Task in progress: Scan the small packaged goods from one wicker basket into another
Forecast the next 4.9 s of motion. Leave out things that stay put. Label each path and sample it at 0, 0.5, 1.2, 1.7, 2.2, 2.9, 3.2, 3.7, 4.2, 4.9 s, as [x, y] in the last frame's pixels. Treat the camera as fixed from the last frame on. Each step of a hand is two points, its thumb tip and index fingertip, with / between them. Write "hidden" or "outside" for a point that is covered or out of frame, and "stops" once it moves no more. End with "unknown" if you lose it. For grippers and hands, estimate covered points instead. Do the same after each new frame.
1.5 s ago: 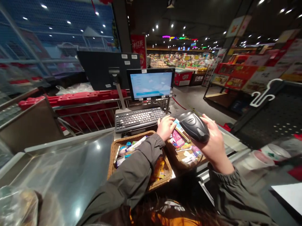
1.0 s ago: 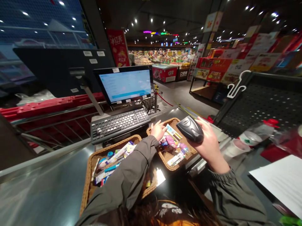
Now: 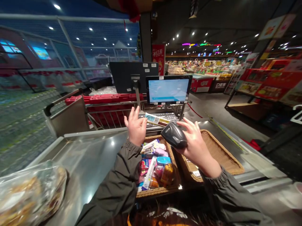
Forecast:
black handheld barcode scanner: [174, 136] [170, 139] [173, 142] [201, 134] [227, 141] [230, 142] [226, 136] [184, 139] [172, 143] [172, 147]
yellow and brown snack box: [157, 120] [149, 128] [141, 174] stops
flat pink candy packet: [197, 149] [197, 149] [197, 149] [197, 149] [197, 149] [208, 143] [210, 122] [173, 115] [155, 118] [153, 122]
left hand: [146, 119]/[148, 123] [140, 126]/[142, 130] [137, 157]/[138, 160] [166, 150]/[167, 145] [191, 146]/[204, 144] [195, 146]/[203, 140] [198, 132]/[198, 122] [169, 125]/[165, 115] [153, 126]/[150, 117] [151, 130]/[148, 120]
right hand: [174, 143]/[174, 134] [172, 147]/[170, 139] [176, 150]/[172, 142] [200, 141]/[201, 134] [226, 148]/[226, 141] [227, 148]/[228, 142] [221, 142]/[224, 133] [186, 145]/[185, 136] [174, 150]/[170, 140] [174, 154]/[170, 143]

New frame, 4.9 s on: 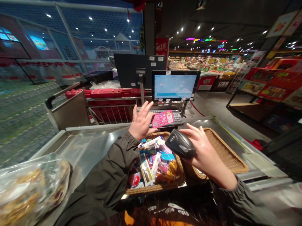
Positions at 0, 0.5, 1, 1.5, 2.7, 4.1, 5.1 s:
black handheld barcode scanner: [180, 144] [184, 143] [184, 144] [213, 141] [234, 144] [189, 145] [181, 148]
flat pink candy packet: [163, 118] [159, 132] [159, 145] hidden hidden [158, 142] [158, 142]
long white and purple stick packet: hidden hidden hidden hidden [193, 145] [162, 117] [151, 130]
left hand: [158, 127]/[155, 116] [156, 140]/[153, 130] [155, 152]/[153, 142] [175, 147]/[176, 135] [199, 142]/[198, 142] [152, 121]/[151, 122] [145, 135]/[143, 134]
right hand: [183, 152]/[179, 141] [185, 151]/[182, 141] [186, 152]/[183, 142] [212, 149]/[212, 141] [232, 150]/[233, 142] [189, 153]/[186, 140] [183, 157]/[180, 146]

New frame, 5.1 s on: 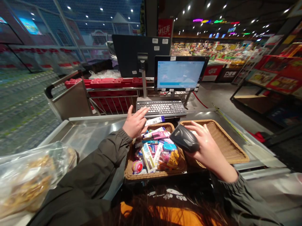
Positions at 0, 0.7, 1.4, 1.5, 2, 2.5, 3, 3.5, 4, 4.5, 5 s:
black handheld barcode scanner: [184, 139] [187, 139] [232, 139] [235, 140] [243, 141] [243, 140] [252, 143] [222, 138] [188, 141] [184, 144] [186, 145]
long white and purple stick packet: [154, 121] [150, 133] [151, 132] stops
small white and yellow candy pouch: hidden hidden hidden hidden [199, 141] [202, 139] [213, 131] [199, 110] [163, 116] [157, 117] [159, 129]
left hand: [147, 125]/[145, 125] [147, 134]/[147, 131] [193, 137]/[190, 131] [195, 140]/[193, 133] [196, 139]/[196, 136] [200, 144]/[197, 140] [206, 131]/[208, 128] [191, 112]/[193, 110] [156, 118]/[157, 116] [148, 119]/[151, 117] [152, 130]/[153, 128]
right hand: [186, 147]/[183, 136] [188, 147]/[186, 138] [229, 145]/[230, 138] [233, 146]/[233, 138] [241, 146]/[242, 140] [240, 144]/[241, 137] [248, 147]/[251, 140] [223, 144]/[220, 133] [191, 149]/[187, 138] [187, 153]/[183, 143] [188, 154]/[184, 142]

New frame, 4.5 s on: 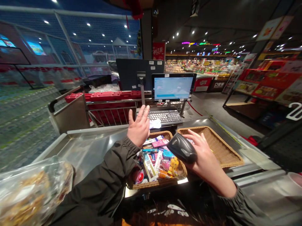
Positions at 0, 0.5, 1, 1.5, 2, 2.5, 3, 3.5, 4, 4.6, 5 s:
black handheld barcode scanner: [182, 148] [183, 149] [187, 146] [204, 140] [228, 139] [231, 139] [235, 141] [236, 142] [236, 141] [223, 138] [200, 142]
small white and yellow candy pouch: [156, 124] [158, 136] [163, 166] stops
blue candy stick pack: hidden hidden hidden hidden hidden [194, 151] [197, 150] [199, 149] [206, 139] [195, 116] [171, 117]
left hand: [148, 127]/[151, 125] [152, 137]/[153, 135] [154, 164]/[157, 159] [170, 156]/[173, 149] [193, 150]/[196, 147] [189, 149]/[197, 147] unknown
right hand: [184, 156]/[180, 147] [186, 158]/[181, 146] [189, 154]/[186, 145] [205, 147]/[203, 140] [226, 145]/[227, 139] [228, 144]/[230, 138] [231, 145]/[234, 139] [233, 146]/[235, 140] [233, 146]/[235, 140] [224, 144]/[221, 135] [203, 148]/[197, 136]

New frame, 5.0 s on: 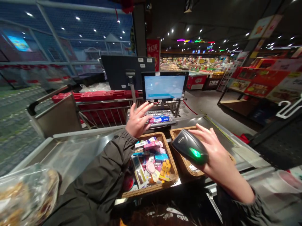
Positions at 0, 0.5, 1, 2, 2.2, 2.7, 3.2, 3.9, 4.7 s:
black handheld barcode scanner: [189, 148] [179, 151] [176, 151] [212, 144] [223, 145] [232, 144] [235, 144] [225, 142] [179, 146]
blue candy stick pack: [160, 119] [150, 122] [150, 139] hidden hidden hidden hidden hidden [150, 151]
green and teal candy pack: [191, 151] [191, 151] [191, 151] [191, 151] [191, 151] [191, 151] [196, 148] [202, 122] [153, 122]
left hand: [151, 121]/[152, 120] [141, 126]/[142, 124] [142, 141]/[144, 139] [168, 151]/[170, 146] [183, 148]/[184, 141] [186, 154]/[190, 150] [189, 150]/[192, 146] [190, 125]/[193, 120] [145, 128]/[147, 122]
right hand: [192, 154]/[187, 141] [182, 158]/[176, 146] [178, 160]/[174, 149] [210, 150]/[211, 143] [220, 151]/[222, 144] [229, 149]/[231, 142] [232, 148]/[234, 141] [222, 148]/[222, 138] [181, 153]/[177, 144]

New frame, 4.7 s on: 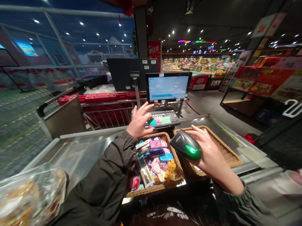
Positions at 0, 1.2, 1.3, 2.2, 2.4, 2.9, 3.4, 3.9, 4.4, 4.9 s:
black handheld barcode scanner: [186, 145] [165, 158] [163, 159] [210, 155] [226, 154] [229, 145] [230, 143] [239, 145] [221, 143] [186, 146]
green and teal candy pack: [159, 121] [131, 161] [131, 164] hidden hidden [163, 149] [163, 149] hidden hidden hidden
white and purple stick packet: [189, 139] [189, 139] [189, 139] [189, 139] [189, 139] [189, 139] [198, 142] [206, 143] [195, 119] [162, 122]
left hand: [151, 127]/[152, 122] [129, 168]/[127, 166] [130, 171]/[127, 169] [187, 147]/[181, 141] [193, 145]/[190, 142] [191, 143]/[189, 140] [197, 148]/[198, 148] [203, 144]/[203, 144] [189, 125]/[187, 127] [157, 130]/[155, 132]
right hand: [187, 152]/[183, 143] [167, 165]/[162, 155] [165, 167]/[160, 157] [210, 161]/[208, 151] [226, 160]/[224, 152] [228, 151]/[227, 142] [229, 148]/[229, 140] [235, 150]/[237, 142] [221, 147]/[218, 139] [189, 152]/[185, 144]

